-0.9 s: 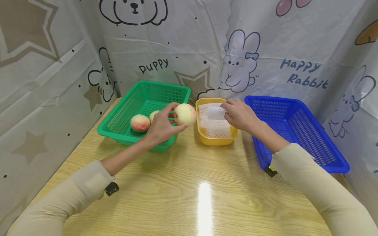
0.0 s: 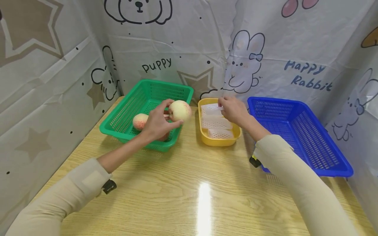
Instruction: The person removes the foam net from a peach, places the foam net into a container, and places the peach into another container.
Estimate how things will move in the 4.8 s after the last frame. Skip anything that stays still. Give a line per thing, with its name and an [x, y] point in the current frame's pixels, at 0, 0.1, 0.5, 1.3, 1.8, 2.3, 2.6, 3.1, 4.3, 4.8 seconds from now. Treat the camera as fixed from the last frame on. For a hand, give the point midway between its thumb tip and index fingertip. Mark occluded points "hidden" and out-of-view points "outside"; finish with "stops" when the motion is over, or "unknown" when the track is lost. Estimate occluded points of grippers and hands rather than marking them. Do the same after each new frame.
pale yellow peach: [180, 111] [179, 111] [175, 108] [171, 102] [164, 101] [159, 101] [157, 102] [154, 101] stops
white foam net sleeve: [214, 110] [213, 110] [211, 112] [214, 122] [214, 123] [215, 123] [219, 120] stops
left hand: [176, 113] [175, 112] [171, 109] [166, 103] [161, 101] [156, 101] [154, 102] stops
right hand: [217, 109] [216, 110] [214, 115] [211, 128] [211, 128] [208, 123] [203, 118] [185, 118] [174, 134] [172, 136]

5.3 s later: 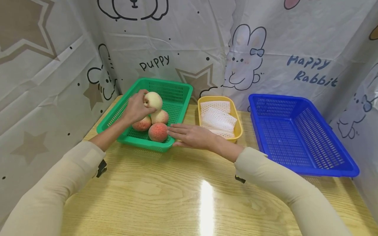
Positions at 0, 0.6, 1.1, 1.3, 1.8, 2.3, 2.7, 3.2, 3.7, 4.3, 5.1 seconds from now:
pale yellow peach: [152, 102] [147, 100] [147, 102] [147, 103] [146, 106] [147, 106] [148, 107] [147, 107] [145, 108] stops
left hand: [149, 102] [144, 99] [144, 101] [143, 102] [144, 105] [145, 106] [146, 106] [145, 106] [143, 105] [140, 105] unknown

